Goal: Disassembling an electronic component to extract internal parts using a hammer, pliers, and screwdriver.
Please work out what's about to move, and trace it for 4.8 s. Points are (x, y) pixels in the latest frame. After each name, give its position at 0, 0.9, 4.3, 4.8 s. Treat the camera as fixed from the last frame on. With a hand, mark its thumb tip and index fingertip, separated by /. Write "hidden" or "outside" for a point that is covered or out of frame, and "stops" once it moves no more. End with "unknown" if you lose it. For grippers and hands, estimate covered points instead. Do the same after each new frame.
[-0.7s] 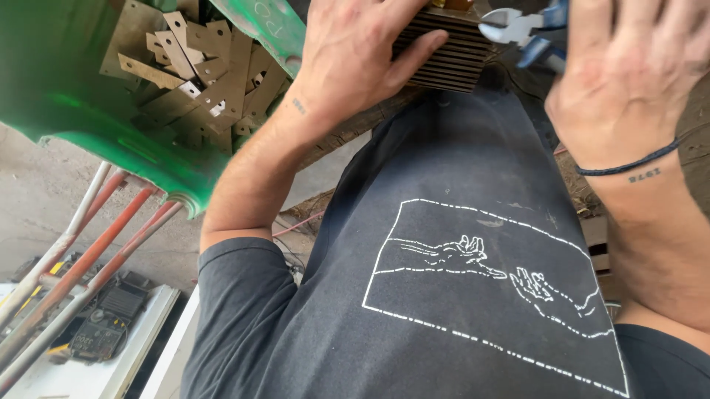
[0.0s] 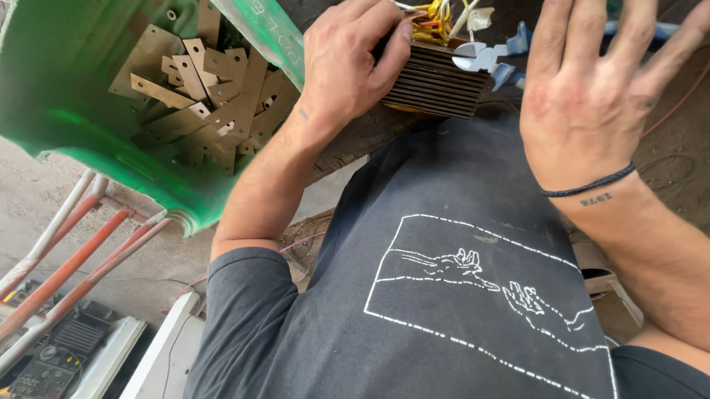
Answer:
finned metal electronic component with yellow and white wires: (435, 73) (425, 76) (475, 85) (544, 103)
blue-handled cutting pliers: (508, 58) (483, 80) hidden (582, 158)
left hand: (403, 21)/(397, 34) (398, 17)/(396, 28) (472, 197)/(469, 124) (503, 141)/(530, 113)
right hand: (580, 26)/outside (507, 86)/(520, 64) unknown

